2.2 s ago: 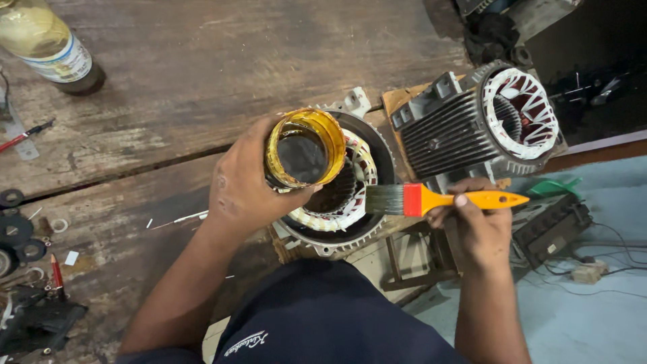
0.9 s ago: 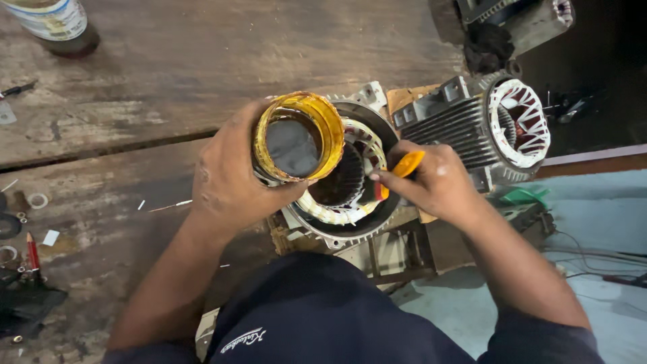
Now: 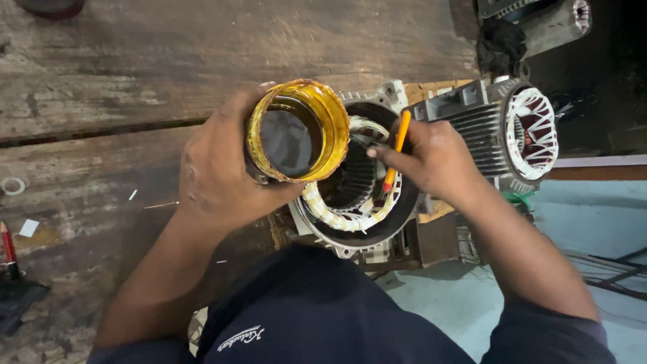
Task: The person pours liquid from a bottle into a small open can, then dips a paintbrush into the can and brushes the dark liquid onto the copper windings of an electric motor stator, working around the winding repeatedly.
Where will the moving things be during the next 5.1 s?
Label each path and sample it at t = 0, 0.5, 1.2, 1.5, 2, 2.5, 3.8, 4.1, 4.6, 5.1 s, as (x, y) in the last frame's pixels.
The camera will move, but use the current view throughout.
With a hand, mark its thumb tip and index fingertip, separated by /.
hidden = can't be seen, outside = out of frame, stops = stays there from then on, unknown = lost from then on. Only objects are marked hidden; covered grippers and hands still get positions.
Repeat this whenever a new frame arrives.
small open yellow varnish can: (296, 132) (295, 129) (297, 133) (296, 136) (303, 142) (298, 147) (351, 175) (386, 192) (417, 207) (432, 233)
paintbrush with orange handle and red band: (396, 157) (390, 162) (388, 172) (392, 170) (391, 161) (408, 161) (546, 180) (461, 191) (500, 176) (531, 167)
left hand: (311, 172)/(262, 87) (311, 169)/(260, 85) (309, 170)/(260, 88) (310, 175)/(259, 91) (315, 178)/(268, 97) (310, 182)/(261, 103) (347, 208)/(331, 133) (379, 223)/(377, 151) (405, 233)/(408, 175) (425, 255)/(422, 213)
right hand: (369, 160)/(395, 153) (370, 159)/(388, 145) (370, 174)/(394, 153) (372, 175)/(398, 155) (382, 161)/(400, 155) (389, 167)/(404, 158) (576, 180)/(571, 172) (460, 198)/(460, 182) (509, 172)/(503, 163) (545, 160)/(539, 153)

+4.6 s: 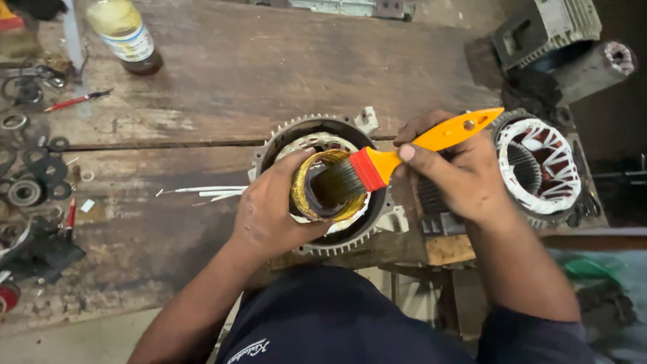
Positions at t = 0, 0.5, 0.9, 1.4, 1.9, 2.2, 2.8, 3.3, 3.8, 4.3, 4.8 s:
small open yellow varnish can: (330, 187) (348, 216) (347, 231) (276, 259) (269, 247) (264, 220) (235, 137) (244, 106) (255, 118) (301, 128) (304, 123)
paintbrush with orange handle and red band: (402, 157) (448, 155) (455, 134) (381, 166) (373, 162) (384, 181) (362, 180) (349, 156) (330, 149) (341, 169) (343, 170)
left hand: (328, 218)/(309, 150) (353, 247)/(322, 186) (357, 259)/(316, 212) (309, 264)/(243, 251) (303, 252)/(236, 236) (299, 231)/(231, 208) (263, 159)/(204, 101) (266, 125)/(223, 62) (266, 141)/(238, 74) (293, 159)/(289, 90) (297, 154)/(293, 85)
right hand: (407, 151)/(406, 144) (460, 146)/(454, 140) (485, 118)/(467, 111) (387, 157)/(376, 156) (377, 153)/(366, 152) (394, 184)/(384, 181) (371, 183)/(368, 180) (352, 159)/(348, 155) (328, 152)/(325, 151) (346, 172)/(340, 169) (348, 174)/(342, 169)

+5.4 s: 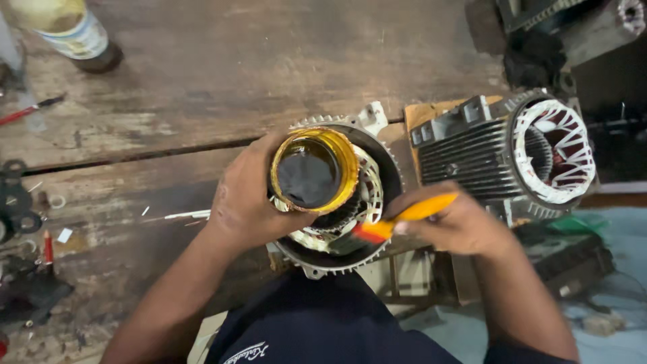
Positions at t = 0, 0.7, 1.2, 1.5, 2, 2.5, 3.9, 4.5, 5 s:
small open yellow varnish can: (313, 171) (347, 233) (345, 250) (338, 254) (308, 239) (301, 244) (299, 245) (312, 233) (312, 230)
paintbrush with orange handle and red band: (392, 223) (401, 234) (415, 200) (435, 183) (443, 175) (387, 210) (410, 269) (417, 271) (380, 298)
left hand: (314, 205)/(287, 127) (361, 262)/(314, 207) (358, 276)/(312, 229) (353, 278)/(305, 235) (333, 261)/(269, 224) (329, 264)/(265, 228) (324, 266)/(256, 233) (336, 259)/(277, 213) (336, 256)/(273, 211)
right hand: (403, 228)/(395, 217) (400, 238)/(397, 221) (431, 186)/(432, 184) (452, 167)/(450, 166) (471, 162)/(459, 152) (397, 207)/(389, 195) (432, 285)/(400, 272) (427, 285)/(409, 272) (390, 306)/(380, 294)

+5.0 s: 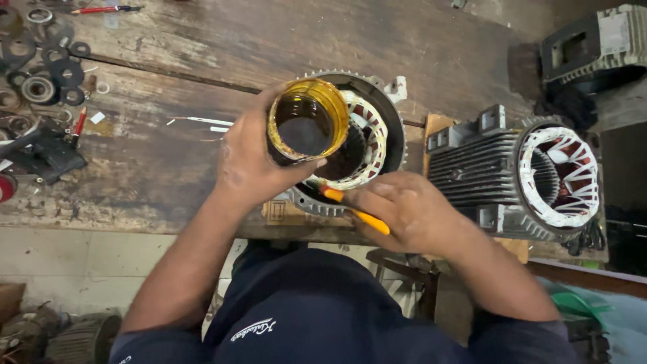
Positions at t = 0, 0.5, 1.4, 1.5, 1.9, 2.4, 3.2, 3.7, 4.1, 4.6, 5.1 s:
small open yellow varnish can: (307, 122) (305, 118) (329, 133) (327, 132) (329, 132) (321, 122) (326, 127) (334, 133) (342, 135) (349, 138) (354, 134)
paintbrush with orange handle and red band: (350, 208) (339, 210) (366, 123) (380, 116) (443, 108) (478, 138) (419, 176) (415, 178) (435, 177) (435, 168) (428, 168)
left hand: (321, 161)/(280, 85) (319, 158)/(276, 81) (330, 172)/(305, 95) (329, 171)/(304, 94) (329, 170)/(310, 94) (326, 161)/(298, 85) (337, 163)/(307, 94) (343, 169)/(317, 99) (350, 172)/(325, 102) (358, 173)/(332, 103) (362, 168)/(336, 99)
right hand: (357, 221)/(351, 200) (354, 225)/(339, 203) (368, 121)/(370, 110) (384, 109)/(387, 103) (460, 95)/(459, 92) (503, 141)/(495, 132) (435, 189)/(424, 175) (426, 195)/(412, 178) (433, 189)/(424, 167) (444, 186)/(434, 171) (448, 182)/(434, 161)

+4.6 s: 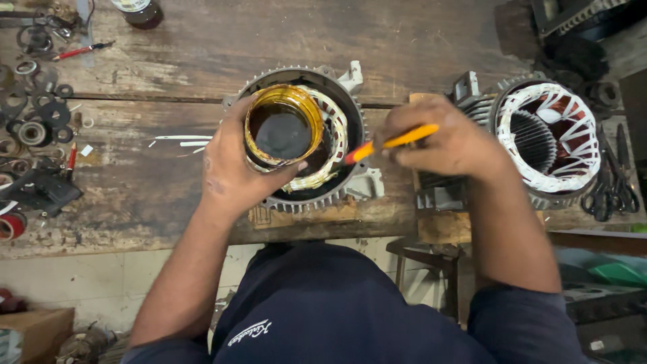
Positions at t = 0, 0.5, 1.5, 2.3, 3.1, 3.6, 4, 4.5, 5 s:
small open yellow varnish can: (283, 127) (294, 123) (296, 128) (300, 132) (333, 128) (329, 122) (314, 118) (298, 111) (291, 111)
paintbrush with orange handle and red band: (382, 145) (376, 146) (396, 121) (394, 101) (369, 95) (419, 63) (463, 55) (401, 114) (391, 137)
left hand: (304, 162)/(255, 95) (312, 157)/(267, 90) (319, 159)/(267, 99) (324, 163)/(270, 106) (344, 162)/(307, 95) (339, 157)/(306, 92) (326, 153)/(289, 86) (313, 145)/(273, 78) (308, 144)/(268, 76)
right hand: (394, 162)/(382, 148) (398, 157)/(382, 138) (403, 138)/(391, 126) (405, 115)/(385, 100) (363, 91)/(366, 80) (423, 49)/(429, 45) (480, 39)/(484, 34) (407, 108)/(412, 102) (394, 135)/(402, 129)

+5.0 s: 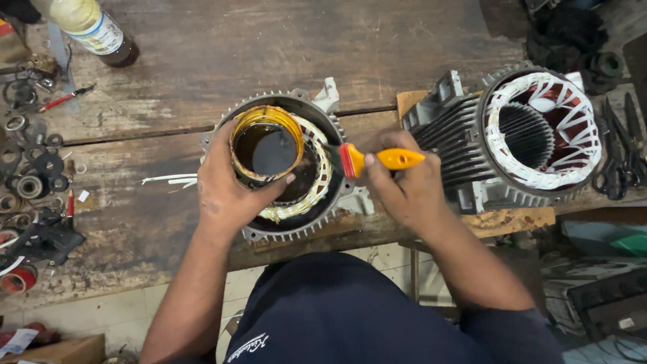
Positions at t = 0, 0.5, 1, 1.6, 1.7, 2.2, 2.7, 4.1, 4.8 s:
small open yellow varnish can: (266, 147) (265, 146) (261, 143) (243, 134) (243, 131) (247, 122) (268, 128) (232, 121) (232, 119)
paintbrush with orange handle and red band: (371, 160) (366, 166) (366, 142) (358, 106) (358, 100) (380, 66) (280, 97) (339, 75) (332, 88)
left hand: (288, 176)/(236, 117) (287, 177)/(235, 117) (286, 174)/(231, 114) (273, 163)/(217, 101) (272, 160)/(215, 97) (272, 152)/(215, 90) (284, 161)/(240, 94) (259, 152)/(199, 92) (260, 149)/(199, 88)
right hand: (373, 157)/(381, 149) (362, 160)/(367, 154) (365, 142)/(370, 137) (366, 106)/(367, 106) (365, 97)/(362, 95) (390, 61)/(389, 56) (274, 93)/(279, 70) (343, 70)/(341, 65) (335, 92)/(340, 89)

